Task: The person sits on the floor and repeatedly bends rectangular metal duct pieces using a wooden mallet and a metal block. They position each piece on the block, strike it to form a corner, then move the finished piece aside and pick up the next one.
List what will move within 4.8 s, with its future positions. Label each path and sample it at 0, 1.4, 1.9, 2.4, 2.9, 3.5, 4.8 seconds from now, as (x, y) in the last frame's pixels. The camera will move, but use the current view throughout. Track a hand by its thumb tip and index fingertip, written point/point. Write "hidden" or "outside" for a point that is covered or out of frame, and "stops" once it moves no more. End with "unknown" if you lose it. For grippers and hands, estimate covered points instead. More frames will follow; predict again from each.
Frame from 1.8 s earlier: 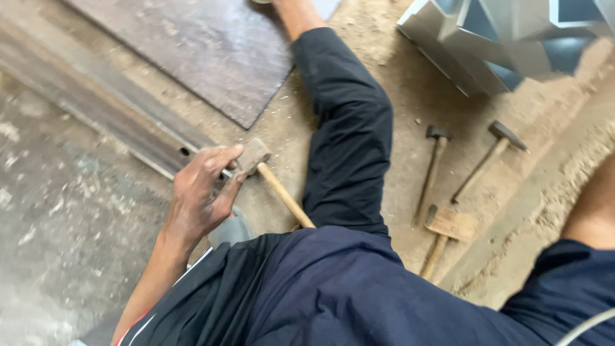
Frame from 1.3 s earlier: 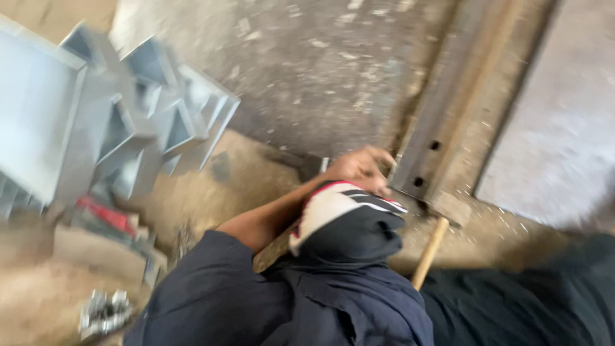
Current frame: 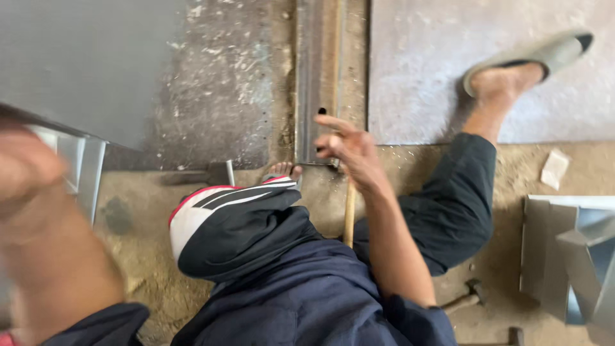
wooden mallet with thick block head: (350, 200) (363, 200) outside outside (596, 339) outside (391, 158)
wide dark steel chisel block: (204, 175) (204, 175) (204, 175) hidden hidden hidden (234, 170)
rectangular galvanized duct piece: (86, 62) (380, 76) (377, 94) (378, 108) (372, 115) (372, 137) (370, 82)
left hand: (6, 84)/(32, 30) (351, 93)/(323, 68) (353, 89)/(328, 65) (354, 93)/(325, 65) (354, 103)/(326, 75) (355, 106)/(331, 78) (236, 178)/(214, 164)
right hand: (335, 143)/(325, 131) (351, 221)/(360, 221) (536, 278)/(565, 261) (554, 282)/(581, 268) (558, 291)/(585, 277) outside/(541, 340) (386, 195)/(367, 212)

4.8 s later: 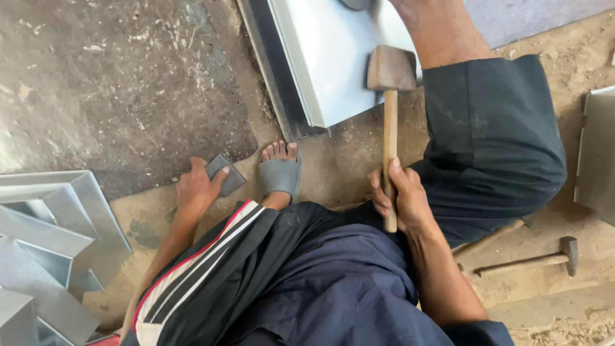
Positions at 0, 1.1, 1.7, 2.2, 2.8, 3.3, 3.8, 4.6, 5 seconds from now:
wooden mallet with thick block head: (391, 111) (362, 145) (371, 78) (356, 5) outside (333, 27) (372, 108) (429, 146) (403, 173)
wide dark steel chisel block: (221, 175) (284, 105) (259, 44) outside outside (245, 15) (289, 89) (291, 108) (248, 225)
left hand: (233, 168)/(206, 159) (302, 98)/(285, 77) (283, 35)/(267, 18) outside outside (275, 2)/outside (300, 70)/(285, 49) (279, 98)/(265, 81) (263, 84)/(248, 63)
right hand: (393, 159)/(376, 182) (380, 196)/(376, 214) (373, 142)/(368, 167) (355, 86)/(355, 113) (346, 56)/(353, 83) (355, 98)/(363, 125) (381, 166)/(381, 184) (416, 209)/(407, 230) (390, 228)/(392, 250)

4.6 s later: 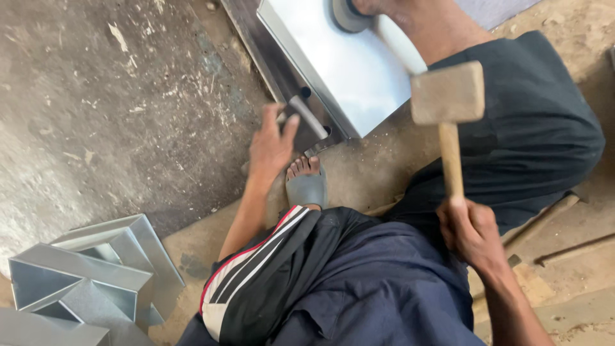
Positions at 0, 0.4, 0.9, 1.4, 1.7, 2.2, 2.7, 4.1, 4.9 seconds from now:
wooden mallet with thick block head: (449, 135) (428, 167) (386, 177) (386, 177) (386, 177) (386, 177) (386, 177) (449, 141) (395, 125)
wide dark steel chisel block: (302, 117) (280, 225) (280, 225) (280, 225) (280, 225) (280, 225) (280, 225) (280, 225) (263, 184)
rectangular galvanized duct piece: (344, 58) (344, 58) (354, 34) (350, 34) (357, 28) (437, 203) outside (340, 59) (341, 47)
left hand: (294, 119)/(279, 106) (278, 109)/(263, 94) (307, 43)/(288, 37) (312, 63)/(299, 67) (311, 47)/(299, 43) (310, 189)/(322, 106) (292, 61)/(258, 32) (319, 68)/(289, 48) (260, 171)/(238, 148)
right hand: (447, 199)/(443, 222) (426, 224)/(433, 246) (494, 273)/(495, 266) (463, 196)/(467, 195) (456, 190)/(460, 183) (471, 214)/(547, 117) (447, 40)/(422, 31) (423, 221)/(428, 228) (405, 196)/(415, 199)

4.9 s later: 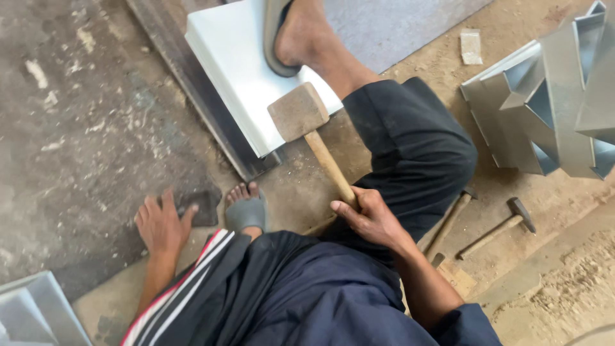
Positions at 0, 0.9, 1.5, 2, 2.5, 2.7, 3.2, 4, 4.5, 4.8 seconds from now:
wooden mallet with thick block head: (315, 142) (313, 152) (319, 168) (299, 159) (279, 112) (265, 99) (248, 56) (269, 83) (309, 154) (307, 165)
wide dark steel chisel block: (197, 210) (237, 140) (241, 139) (231, 128) (208, 96) (199, 84) (184, 55) (209, 89) (238, 139) (246, 148)
left hand: (195, 205)/(170, 183) (241, 144)/(227, 131) (247, 140)/(228, 125) (241, 127)/(221, 114) (220, 94)/(201, 81) (211, 80)/(195, 69) (192, 43)/(178, 35) (212, 80)/(199, 67) (241, 129)/(227, 113) (245, 139)/(232, 125)
right hand: (333, 203)/(342, 207) (334, 194)/(334, 210) (340, 207)/(339, 225) (325, 195)/(327, 213) (304, 156)/(312, 179) (291, 137)/(301, 161) (273, 97)/(285, 124) (289, 127)/(301, 151) (326, 190)/(334, 205) (332, 195)/(340, 210)

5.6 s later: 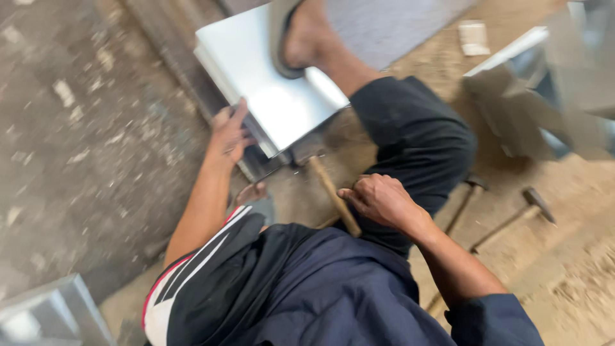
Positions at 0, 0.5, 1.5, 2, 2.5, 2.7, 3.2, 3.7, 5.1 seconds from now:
rectangular galvanized duct piece: (269, 79) (278, 74) outside outside stops
rectangular galvanized duct piece: outside outside outside outside outside outside outside hidden (268, 70)
left hand: (245, 103)/(245, 106) (264, 96)/(249, 91) (338, 158)/(342, 129) (299, 153)/(303, 128) (152, 189)/(125, 168) (40, 264)/outside outside unknown
right hand: (343, 195)/(369, 204) (409, 225)/(409, 228) outside outside (355, 121)/(359, 133) (332, 120)/(340, 133) (328, 133)/(336, 141) (325, 117)/(329, 94) (328, 160)/(348, 167)

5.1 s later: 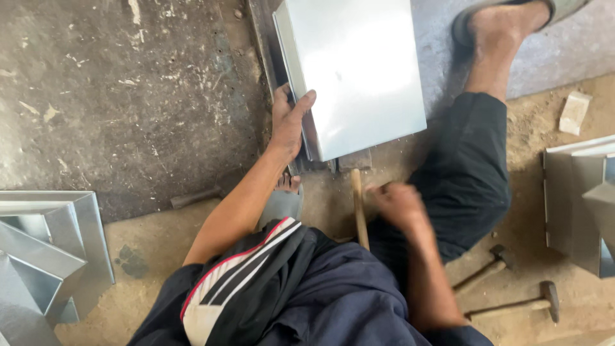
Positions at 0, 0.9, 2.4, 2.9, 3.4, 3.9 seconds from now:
wooden mallet with thick block head: (357, 189) (426, 210) (389, 174) (372, 187) (364, 170) (359, 111)
wide dark steel chisel block: (213, 190) hidden (234, 179) (309, 156) (303, 138) (295, 94)
rectangular galvanized duct piece: (351, 72) (351, 89) (352, 102) stops
left hand: (314, 92)/(299, 81) (327, 87)/(316, 74) (240, 163)/(228, 151) (309, 153)/(300, 132) (307, 132)/(295, 114) (299, 82)/(287, 67)
right hand: (369, 185)/(385, 199) (393, 262)/(396, 271) (377, 226)/(380, 238) (381, 235)/(374, 249) (376, 223)/(370, 241) (369, 168)/(369, 193)

